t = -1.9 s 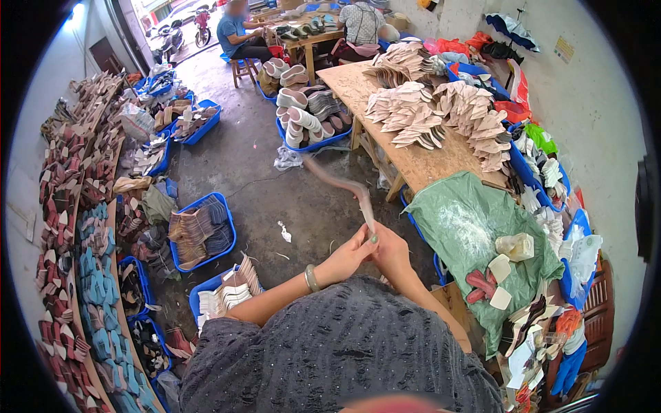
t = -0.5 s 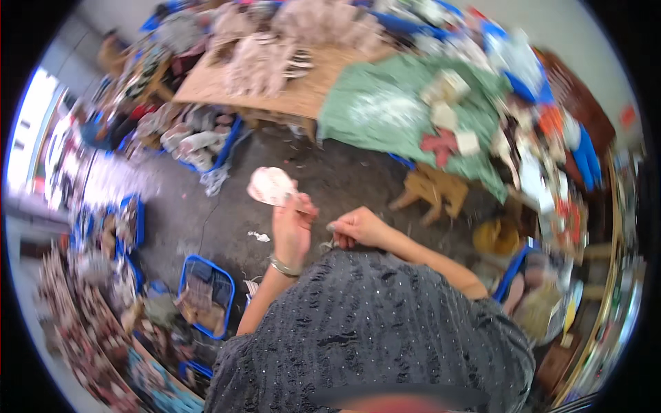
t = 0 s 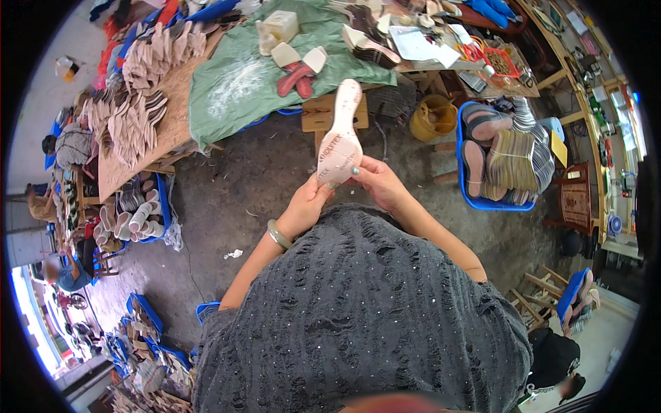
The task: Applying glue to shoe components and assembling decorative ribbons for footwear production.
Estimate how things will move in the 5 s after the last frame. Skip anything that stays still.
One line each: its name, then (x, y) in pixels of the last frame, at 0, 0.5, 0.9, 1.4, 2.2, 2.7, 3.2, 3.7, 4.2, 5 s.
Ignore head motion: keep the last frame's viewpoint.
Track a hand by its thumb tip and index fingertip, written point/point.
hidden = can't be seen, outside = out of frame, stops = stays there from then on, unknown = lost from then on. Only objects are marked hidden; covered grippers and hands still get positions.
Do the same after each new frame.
pink insole with white pointed toe: (342, 134) (393, 140) (386, 140) (350, 111) (303, 61) (313, 47) (313, 53) (325, 35) stops
left hand: (329, 183)/(332, 176) (392, 198)/(381, 171) (379, 182)/(370, 161) (382, 162)/(388, 157) (334, 94)/(346, 94) (323, 39)/(332, 44) (321, 45)/(325, 50) (342, 16)/(330, 16) (394, 13)/(384, 8) (402, 3)/outside
right hand: (350, 169)/(339, 160) (406, 182)/(396, 171) (389, 191)/(384, 167) (387, 178)/(379, 188) (410, 153)/(403, 166) (433, 101)/(432, 123) (406, 77)/(402, 86) (381, 52)/(385, 59) (378, 58)/(360, 51) outside/(364, 2)

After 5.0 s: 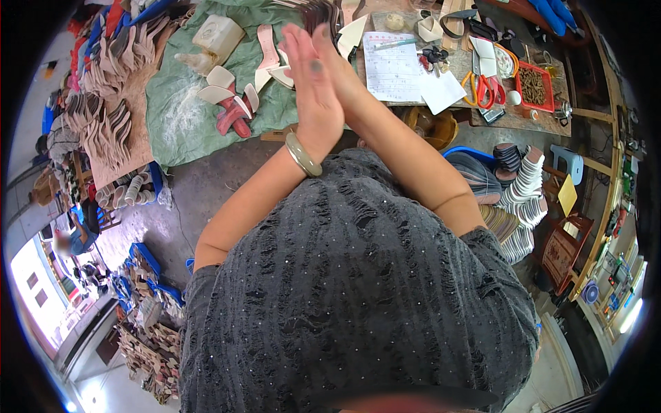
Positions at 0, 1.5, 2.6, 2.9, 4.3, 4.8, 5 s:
light blue pen: (395, 43) (395, 33) (423, 68) (431, 70) (447, 86) stops
left hand: (327, 70)/(303, 35) (259, 212)/(243, 202) (268, 215)/(254, 203) stops
right hand: (317, 33)/(286, 38) (411, 37)/(413, 33) (400, 72)/(403, 73) (406, 68)/(407, 66) (431, 82)/(431, 73) stops

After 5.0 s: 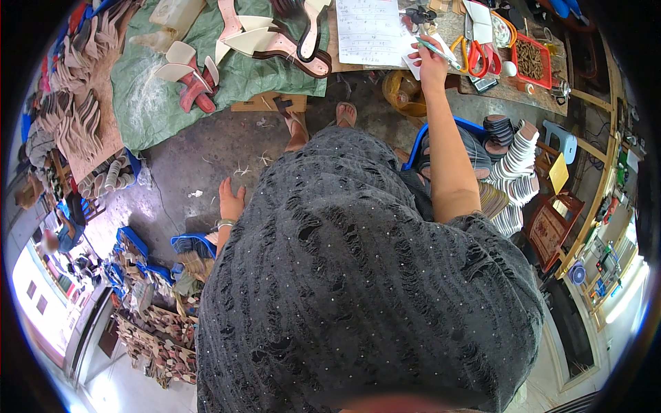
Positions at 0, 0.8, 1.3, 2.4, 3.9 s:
light blue pen: (437, 51) (416, 19) (394, 32) (396, 38) (396, 38)
left hand: (242, 188)/(227, 177) (244, 189)/(230, 178) (245, 189)/(231, 178) (235, 156)/(222, 146) (259, 81)/(260, 34)
right hand: (420, 46)/(419, 37) (411, 39)/(417, 32) (403, 48)/(407, 38) (362, 73)/(370, 77) (234, 143)/(218, 125)

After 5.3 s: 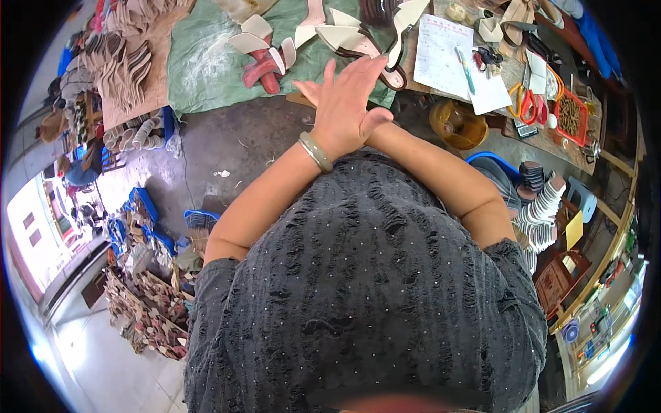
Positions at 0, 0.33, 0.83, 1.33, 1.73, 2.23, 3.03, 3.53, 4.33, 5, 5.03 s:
red and white ribbon strips: (534, 107) (534, 107) (534, 107) (534, 107) (534, 107) (534, 107) (534, 107) (534, 107) (548, 91) (568, 78) (557, 72)
left hand: (394, 115)/(380, 59) (305, 62)/(312, 32) (330, 71)/(321, 33) (290, 60)/(291, 2) (326, 45)/(295, 5) (371, 108)/(341, 42) (398, 131)/(362, 44) (349, 30)/(334, 7) (328, 91)/(323, 70) (400, 88)/(396, 50) (411, 89)/(408, 48)
right hand: (308, 128)/(297, 100) (296, 144)/(291, 103) (295, 83)/(299, 47) (306, 71)/(292, 6) (278, 84)/(329, 16) (332, 12)/outside (429, 20)/outside (453, 49)/(429, 23) (542, 89)/(548, 85) (557, 92)/(569, 90) (551, 90)/(564, 89)

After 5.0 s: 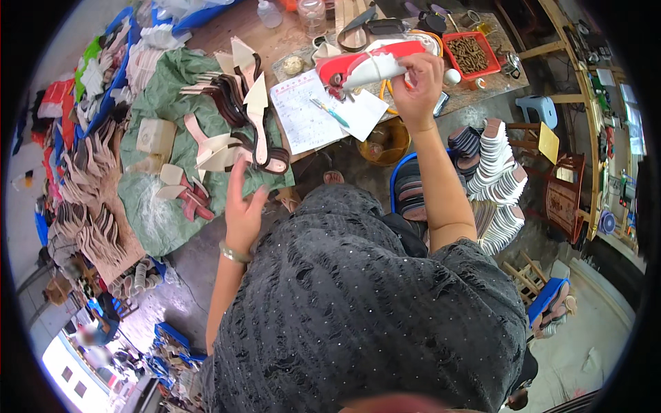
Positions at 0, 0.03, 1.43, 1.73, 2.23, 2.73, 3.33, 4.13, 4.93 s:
red and white leather pieces: (374, 68) (366, 76) (247, 193) (237, 201) (242, 224) (231, 235) (224, 224) (257, 201) (273, 187)
red and white ribbon strips: (384, 54) (367, 61) (268, 234) (266, 235) (260, 232) (234, 223) (255, 248) (267, 219) (266, 203)
thin rubber band: (374, 67) (368, 73) (250, 189) (244, 207) (247, 227) hidden hidden hidden hidden
left hand: (263, 189)/(244, 160) (268, 186)/(249, 154) (261, 207)/(243, 183) (261, 210)/(248, 189) (252, 238)/(248, 214) (230, 247)/(226, 220) (241, 227)/(240, 214) (273, 211)/(272, 201) (276, 211)/(259, 188)
right hand: (397, 70)/(401, 59) (389, 75)/(393, 64) (268, 193)/(265, 186) (258, 208)/(257, 200) (262, 225)/(263, 217) (330, 129)/(330, 125) (370, 60)/(372, 48) (285, 209)/(278, 190) (269, 203)/(268, 195)

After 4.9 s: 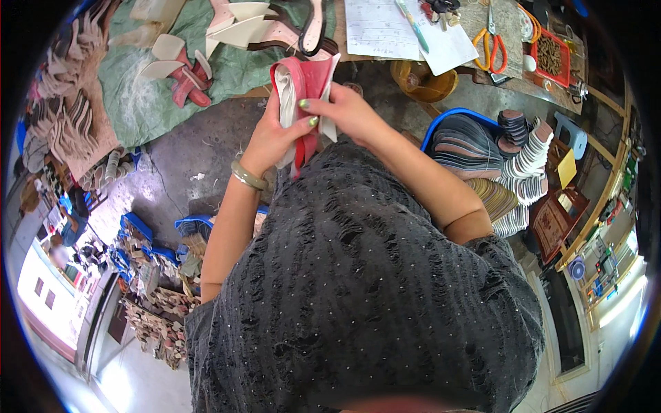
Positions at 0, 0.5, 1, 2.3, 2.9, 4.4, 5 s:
red and white leather pieces: (322, 88) (324, 80) (304, 85) outside outside stops
red and white ribbon strips: (296, 103) (274, 115) (260, 113) (253, 121) (277, 101) (257, 117) (268, 86)
left hand: (309, 119)/(291, 82) (278, 112)/(276, 85) (274, 108)/(263, 86) (237, 107)/(256, 100) (268, 94)/(272, 76) (224, 101)/(249, 84) (218, 86)/(243, 62)
right hand: (304, 105)/(301, 94) (336, 86)/(324, 71) (314, 96)/(307, 76) outside/(390, 4) (295, 96)/(299, 42) (414, 75)/(417, 107) (417, 97)/(414, 108)

